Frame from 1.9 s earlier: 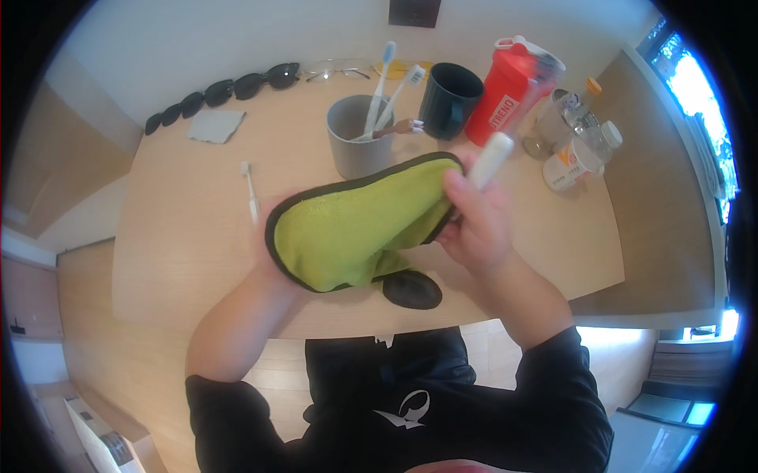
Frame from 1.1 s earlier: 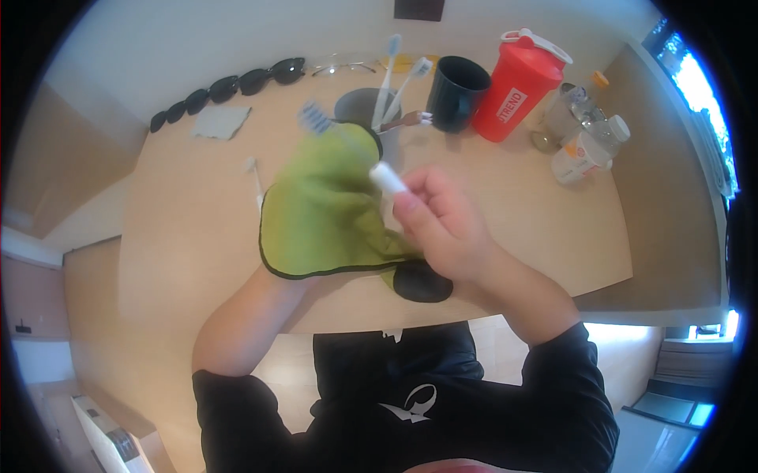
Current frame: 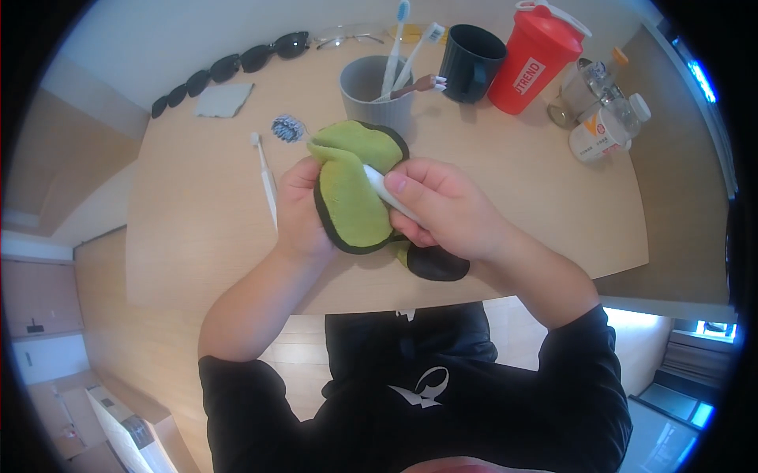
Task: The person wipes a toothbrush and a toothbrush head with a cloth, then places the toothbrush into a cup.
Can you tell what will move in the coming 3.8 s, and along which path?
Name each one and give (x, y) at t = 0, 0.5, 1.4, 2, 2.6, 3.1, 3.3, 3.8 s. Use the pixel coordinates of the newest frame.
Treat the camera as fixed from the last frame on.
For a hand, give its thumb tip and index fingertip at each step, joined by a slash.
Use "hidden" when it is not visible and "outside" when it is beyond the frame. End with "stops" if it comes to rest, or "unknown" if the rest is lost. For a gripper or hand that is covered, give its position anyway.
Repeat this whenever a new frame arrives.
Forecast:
green cloth with black trim: (354, 193) (335, 185) (337, 187) (348, 192) (357, 210) (402, 223) stops
white toothbrush with clear neck and gray bristles: (373, 177) (349, 165) (309, 145) (308, 156) (322, 157) (443, 183) (454, 175) (477, 163)
left hand: (337, 163)/(357, 143) (309, 163)/(325, 132) (318, 159)/(330, 131) (352, 180)/(356, 155) (359, 200)/(358, 166) (383, 228)/(401, 203) (380, 227)/(401, 205) (387, 223)/(394, 210)
right hand: (389, 181)/(382, 200) (398, 176)/(390, 194) (392, 171)/(380, 189) (391, 185)/(388, 214) (414, 193)/(419, 201) (465, 162)/(442, 167) (491, 145)/(463, 153) (526, 126)/(494, 133)

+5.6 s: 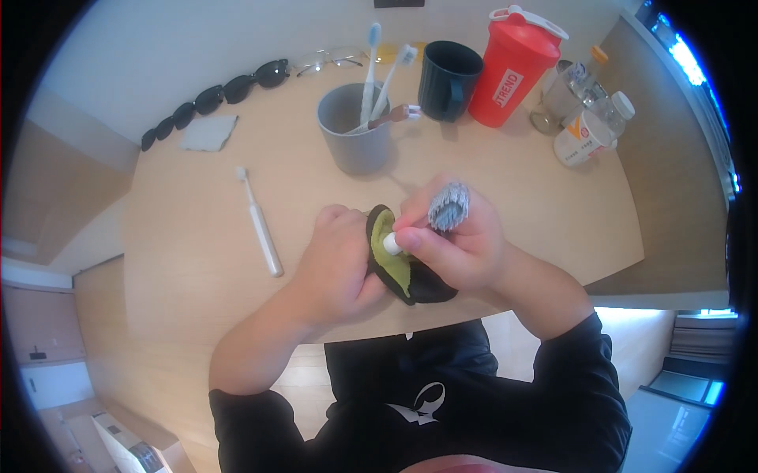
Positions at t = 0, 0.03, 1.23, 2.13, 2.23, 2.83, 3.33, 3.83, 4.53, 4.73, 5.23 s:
green cloth with black trim: (391, 258) (390, 258) (337, 217) (292, 222) (284, 217) (280, 216) (295, 215) (298, 219) (288, 216) stops
white toothbrush with clear neck and gray bristles: (397, 241) (397, 241) (304, 195) (311, 208) (308, 204) (314, 202) (320, 202) (319, 206) (309, 204) stops
left hand: (392, 266)/(399, 245) (392, 267)/(399, 247) (326, 209)/(322, 177) (241, 206)/(261, 172) (258, 200)/(265, 173) (248, 201)/(266, 175) (264, 197)/(277, 169) (265, 202)/(276, 174) (242, 197)/(257, 172) (231, 197)/(248, 170) (233, 196)/(250, 169)
right hand: (404, 237)/(406, 229) (403, 241)/(407, 233) (384, 227)/(385, 207) (385, 227)/(388, 228) (387, 229)/(389, 226) (382, 209)/(386, 218) (377, 228)/(385, 219) (379, 227)/(385, 222) (374, 230)/(379, 223) stops

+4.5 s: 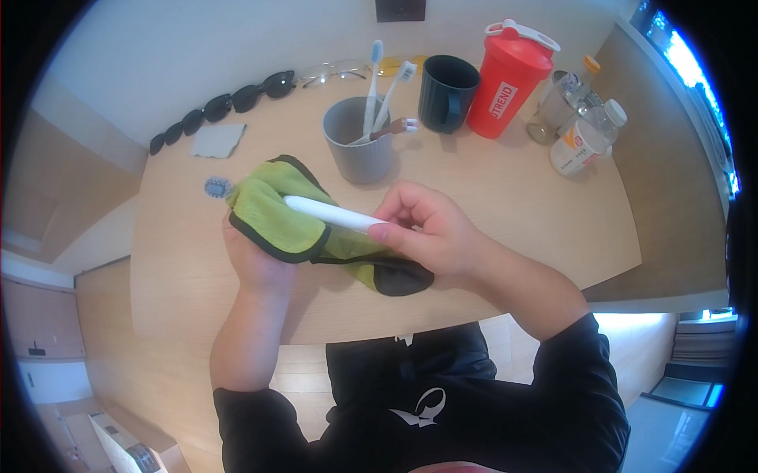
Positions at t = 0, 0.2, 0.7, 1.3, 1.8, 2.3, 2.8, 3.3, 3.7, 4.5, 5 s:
green cloth with black trim: (295, 221) (292, 218) (294, 217) (302, 218) (313, 218) (344, 226) (362, 232) (365, 235) (373, 238) (395, 280) (364, 293)
white toothbrush with clear neck and gray bristles: (315, 209) (317, 208) (320, 208) (334, 216) (349, 220) (487, 157) (459, 197) (397, 89) (363, 118) (342, 133) (342, 133)
all-white electric toothbrush: (262, 220) (262, 220) (262, 220) (262, 220) (262, 220) (262, 220) (262, 220) (262, 220) (262, 220) (262, 220) (250, 175)
left hand: (252, 201)/(266, 179) (241, 202)/(257, 177) (244, 200)/(260, 176) (262, 201)/(276, 177) (286, 203)/(295, 184) (338, 219)/(347, 201) (360, 231)/(375, 216) (360, 231)/(377, 218) (366, 238)/(380, 225) (387, 288)/(397, 278) (361, 304)/(383, 288)
right hand: (375, 235)/(380, 229) (375, 235)/(381, 226) (374, 234)/(378, 225) (371, 255)/(372, 232) (373, 251)/(376, 233) (450, 188)/(459, 173) (413, 194)/(419, 174) (370, 108)/(385, 90) (369, 101)/(384, 92) (280, 224)/(272, 208) (272, 210)/(275, 195)

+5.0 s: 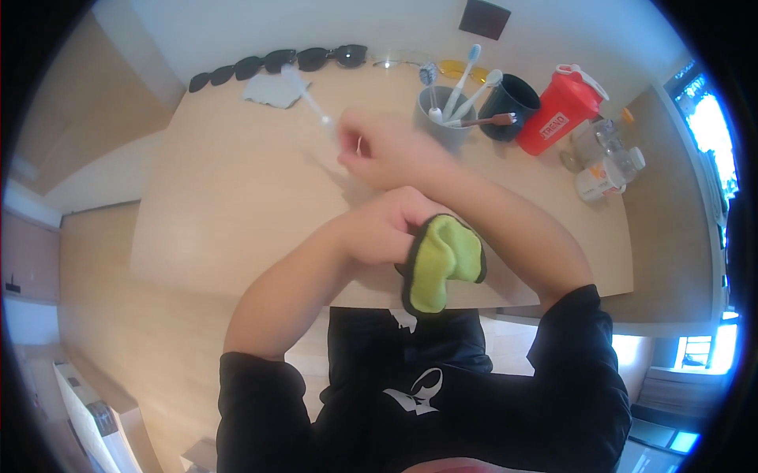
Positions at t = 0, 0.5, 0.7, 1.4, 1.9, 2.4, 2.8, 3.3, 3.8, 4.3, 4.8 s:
green cloth with black trim: (443, 258) (427, 210) (448, 235) (454, 246) (455, 253) (416, 199) (421, 196) (361, 180) (376, 180) (427, 201) (392, 190)
all-white electric toothbrush: (333, 128) (576, 165) (500, 191) (496, 227) (502, 233) (394, 155) (402, 160) (387, 175) (395, 172) (399, 170) (403, 175)
left hand: (444, 266)/(457, 257) (408, 182)/(437, 171) (453, 220)/(463, 198) (446, 247)/(462, 236) (463, 251)/(468, 238) (406, 185)/(413, 156) (416, 184)/(428, 154) (315, 141)/(355, 119) (366, 151)/(370, 130) (427, 191)/(433, 166) (378, 168)/(392, 146)
right hand: (346, 167)/(352, 154) (546, 177)/(568, 140) (472, 209)/(480, 188) (540, 199)/(508, 219) (477, 222)/(479, 224) (446, 222)/(458, 198) (434, 221)/(444, 203) (443, 216)/(442, 232) (439, 209)/(436, 214) (452, 202)/(444, 212) (452, 194)/(450, 205)

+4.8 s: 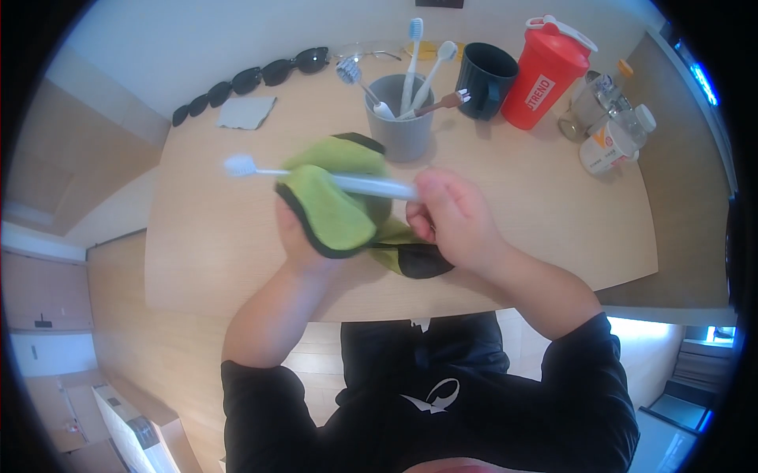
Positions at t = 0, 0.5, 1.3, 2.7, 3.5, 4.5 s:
green cloth with black trim: (340, 202) (321, 198) (324, 192) (415, 247) (418, 248) (421, 239)
all-white electric toothbrush: (349, 183) (350, 181) (341, 177) (428, 228) (437, 217) (404, 101)
left hand: (315, 183)/(337, 154) (269, 175)/(302, 145) (290, 171)/(318, 146) (426, 258)/(438, 241) (422, 246)/(432, 240) (416, 232)/(434, 238)
right hand: (411, 194)/(414, 206) (413, 196)/(411, 202) (394, 198)/(392, 203) (436, 222)/(422, 219) (445, 207)/(434, 210) (415, 27)/outside

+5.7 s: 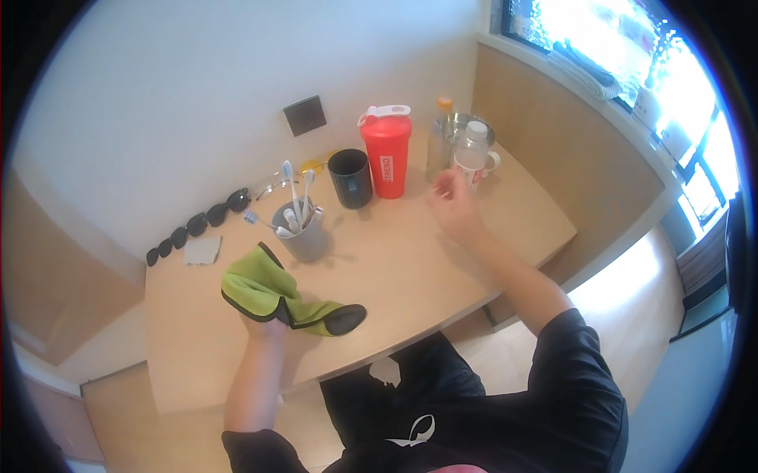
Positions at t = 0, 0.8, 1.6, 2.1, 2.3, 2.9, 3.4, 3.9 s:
green cloth with black trim: (270, 291) (332, 291) (347, 275) (351, 275) (351, 279) (336, 268) (335, 267) (325, 281)
dark teal mug: (351, 179) (351, 179) (351, 179) (351, 179) (351, 179) (366, 194) (345, 241) (340, 252)
left hand: (242, 282)/(258, 266) (303, 284)/(336, 257) (319, 261)/(350, 245) (327, 277)/(357, 251) (328, 286)/(356, 255) (315, 262)/(346, 236) (381, 268)/(347, 231) (380, 278)/(343, 238)
right hand: (427, 199)/(436, 183) (352, 221)/(361, 199) (367, 194)/(382, 178) (351, 220)/(360, 199) (346, 218)/(356, 195) (385, 189)/(387, 187) (374, 244)/(369, 242) (373, 240)/(364, 237)

